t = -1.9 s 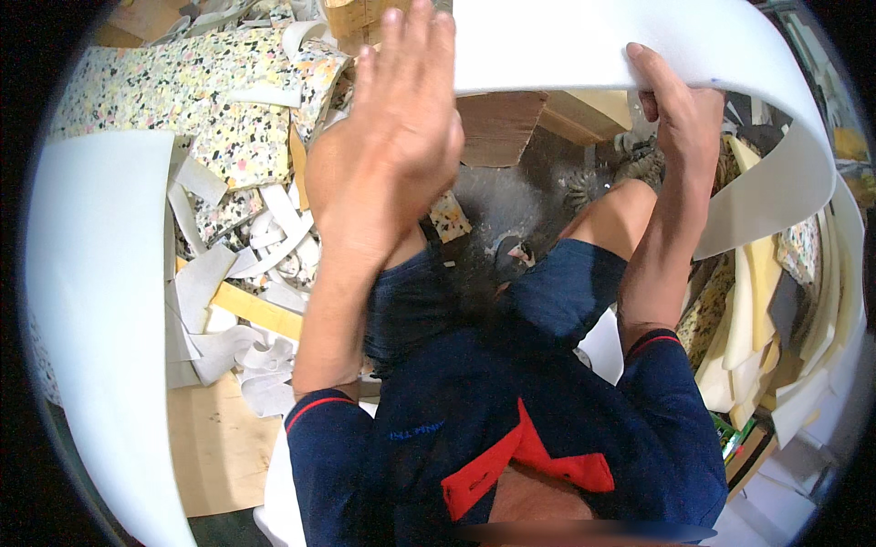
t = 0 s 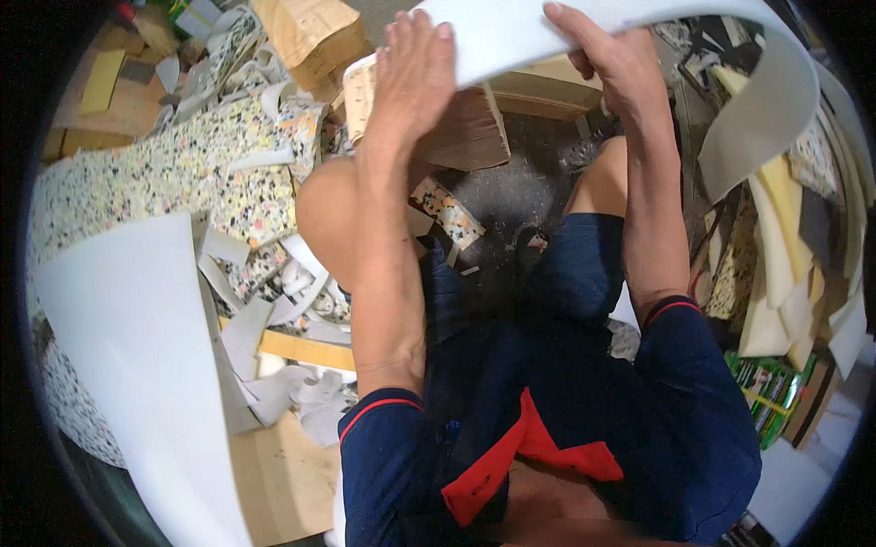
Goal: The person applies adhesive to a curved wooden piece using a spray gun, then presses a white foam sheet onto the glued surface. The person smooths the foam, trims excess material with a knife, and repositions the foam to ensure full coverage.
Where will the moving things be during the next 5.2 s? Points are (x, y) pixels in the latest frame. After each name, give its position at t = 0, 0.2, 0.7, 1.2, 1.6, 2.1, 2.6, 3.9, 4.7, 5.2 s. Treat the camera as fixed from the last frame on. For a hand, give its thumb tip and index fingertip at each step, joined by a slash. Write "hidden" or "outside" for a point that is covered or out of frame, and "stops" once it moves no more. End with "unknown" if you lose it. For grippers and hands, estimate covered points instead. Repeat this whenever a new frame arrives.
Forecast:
long white foam strip: (671, 5) (547, 21) (595, 46) (562, 85) (542, 77) (520, 95) (509, 115) (501, 124) (493, 128) (494, 129)
left hand: (445, 27)/(414, 14) (418, 27)/(399, 4) (412, 38)/(390, 8) (439, 49)/(415, 9) (363, 87)/(347, 49) (330, 114)/(309, 83) (403, 164)/(404, 101) (395, 164)/(403, 110) (379, 163)/(396, 111) (382, 166)/(394, 113)
right hand: (557, 12)/(567, 12) outside (615, 44)/(612, 45) (521, 101)/(518, 103) (578, 51)/(569, 50) (531, 97)/(534, 97) (519, 110)/(518, 111) (517, 118)/(522, 120) (504, 124)/(508, 128) (502, 127)/(504, 128)

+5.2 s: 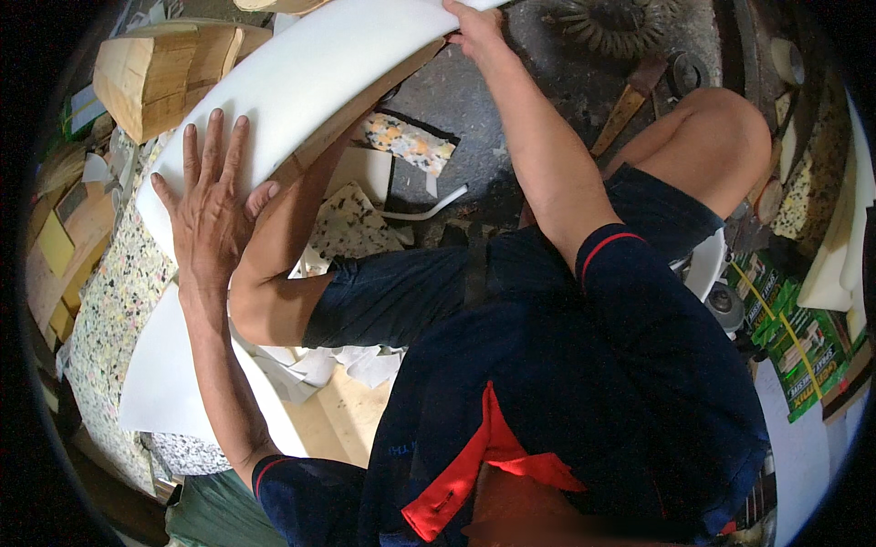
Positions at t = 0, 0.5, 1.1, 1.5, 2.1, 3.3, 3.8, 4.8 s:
long white foam strip: (415, 22) (393, 25) (385, 32) (400, 26) (396, 21) outside hidden hidden
curved wooden piece: (345, 119) (345, 119) (345, 119) (345, 119) (345, 119) (312, 122) outside outside
left hand: (267, 187)/(242, 122) (270, 186)/(243, 121) (203, 139)/(143, 149) (315, 56)/(257, 45) (279, 115)/(220, 101) (148, 246)/(154, 232) unknown
right hand: outside (433, 14)/(446, 12) (447, 15)/(454, 14) (447, 17)/(448, 16) (443, 16)/(449, 15) outside unknown

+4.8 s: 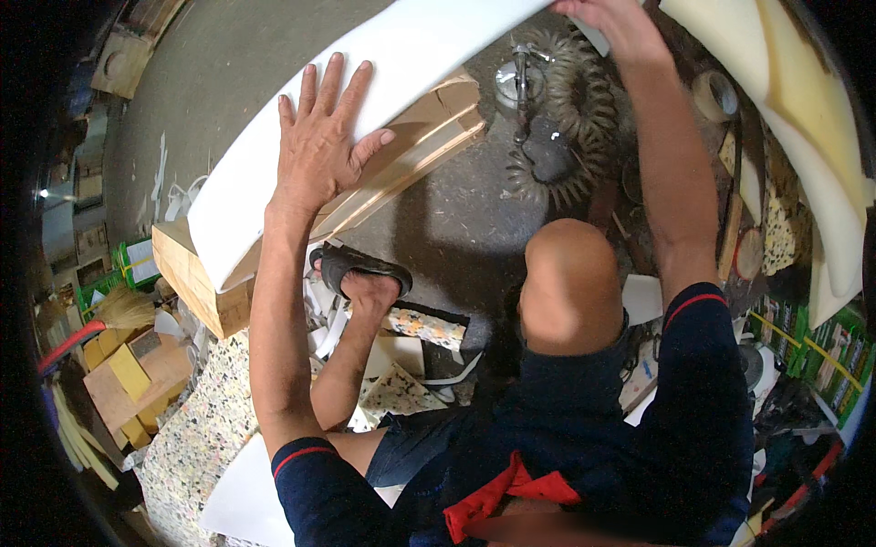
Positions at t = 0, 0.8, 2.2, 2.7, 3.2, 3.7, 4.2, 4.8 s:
long white foam strip: (438, 34) (373, 60) (332, 99) (349, 96) (390, 57) (406, 47) outside hidden
curved wooden piece: (376, 157) (320, 204) (320, 204) (320, 204) (320, 204) (344, 180) (262, 157) (160, 356)
left hand: (396, 139)/(368, 70) (497, 73)/(452, 27) (211, 244)/(229, 224) (266, 239)/(235, 213) (232, 204)/(201, 206) (218, 210)/(193, 219) (213, 255)/(222, 240) (161, 321)/(129, 283)
right hand: outside (515, 45)/(527, 51) (248, 268)/(219, 230) (280, 232)/(240, 189) (484, 18)/(513, 18) (475, 105)/(477, 86) (344, 3)/outside (81, 285)/(52, 219)

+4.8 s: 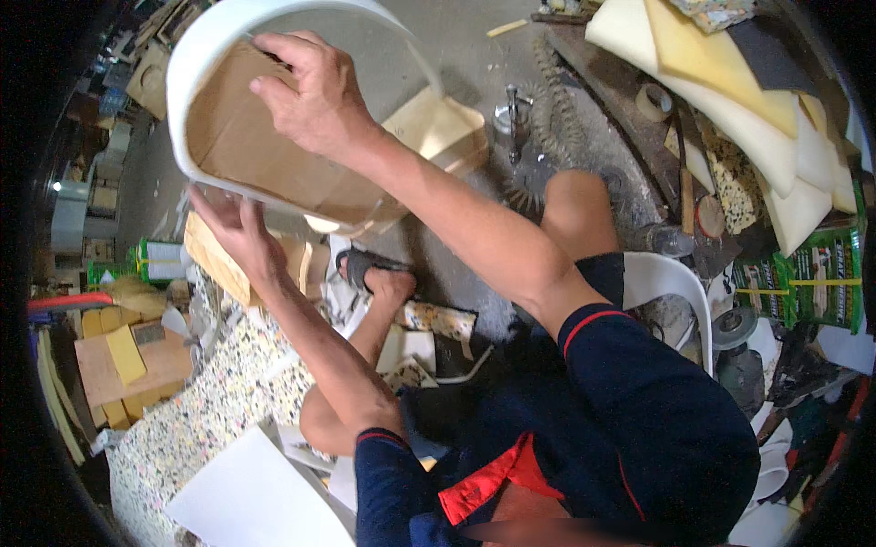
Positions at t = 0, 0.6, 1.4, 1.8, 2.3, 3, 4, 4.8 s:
long white foam strip: (205, 41) (159, 104) (216, 153) (223, 169) (240, 161) (176, 172) (163, 358) (176, 224)
curved wooden piece: (281, 157) (253, 200) (252, 232) (247, 244) (257, 235) (245, 227) (309, 142) (334, 144)
left hand: (242, 198)/(205, 184) (204, 224)/(179, 227) (196, 269)/(184, 265) (193, 273)/(186, 265) (191, 275)/(184, 272) (204, 262)/(197, 265) (330, 130)/(246, 143) (175, 137)/(209, 122)
right hand: (253, 89)/(259, 45) (471, 58)/(464, 90) (360, 117)/(374, 139) (390, 124)/(388, 147) (390, 93)/(408, 91) (433, 107)/(427, 115) (233, 371)/(183, 327) (431, 137)/(452, 98)

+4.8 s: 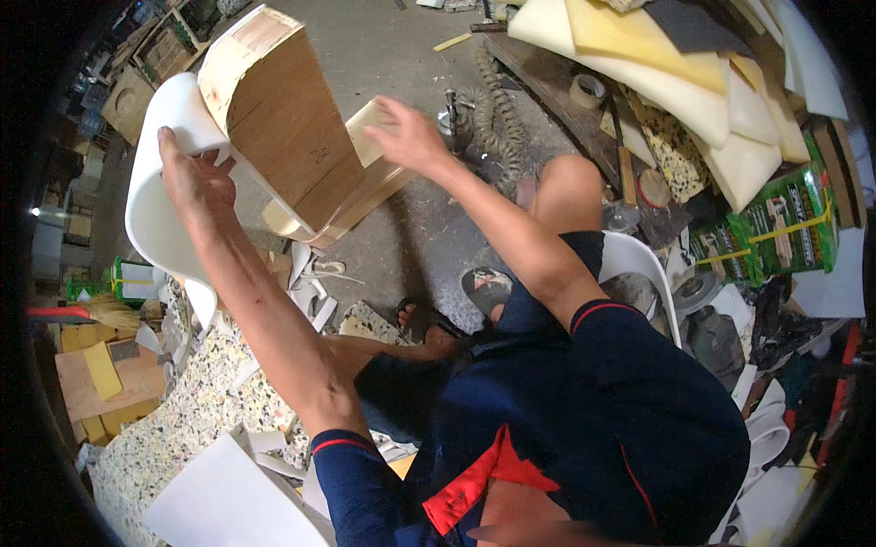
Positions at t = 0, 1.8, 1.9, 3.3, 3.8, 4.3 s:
long white foam strip: (153, 205) (185, 201) (184, 202) (190, 177) (192, 182) (194, 184)
curved wooden piece: (285, 130) (259, 121) (259, 122) (285, 117) (283, 115) (273, 120)
metal spray gun: (456, 119) (273, 222) (278, 218) (403, 141) (378, 58) (293, 105)
left hand: (161, 125)/(186, 121) (181, 187)/(210, 150) (181, 187)/(211, 149) (187, 210)/(209, 170) stops
right hand: (371, 132)/(391, 99) (270, 239)/(290, 220) (275, 231)/(297, 212) (392, 65)/(444, 122) outside/(393, 3) (234, 16)/(320, 38)

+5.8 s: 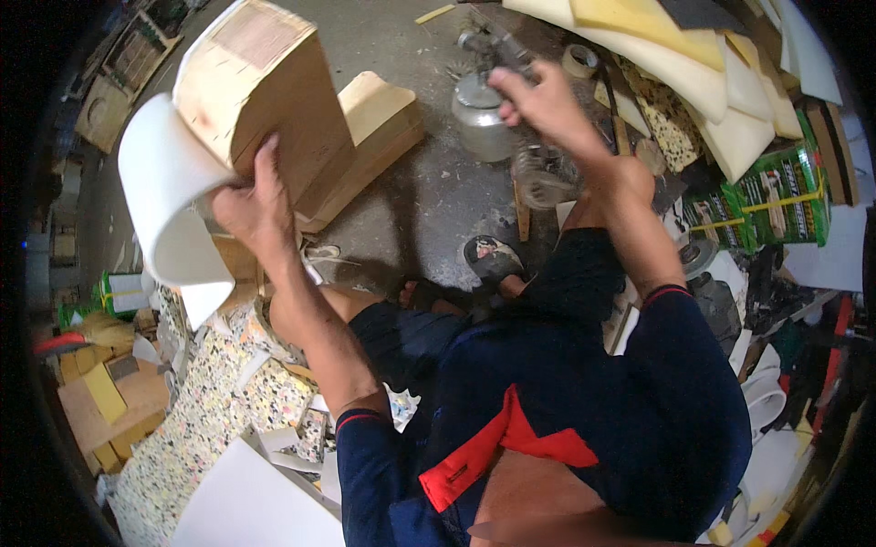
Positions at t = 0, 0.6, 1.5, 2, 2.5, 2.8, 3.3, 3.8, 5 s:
long white foam strip: (153, 185) (158, 169) (159, 130) (187, 12) (231, 10) outside outside outside outside
curved wooden piece: (274, 109) (275, 86) (275, 59) (287, 95) (299, 115) (301, 109) (293, 108) (290, 108) (278, 106)
metal spray gun: (487, 93) (463, 133) (458, 141) stops
left hand: (268, 141)/(247, 144) (281, 115)/(236, 116) (306, 110)/(264, 119) (290, 112)/(193, 122) (283, 130)/(190, 121) (282, 122)/(197, 106) (273, 110)/(194, 101) (268, 110)/(192, 102) (269, 117)/(205, 112)
right hand: (498, 78)/(501, 80) (455, 138)/(473, 122) (166, 234)/(129, 236) unknown

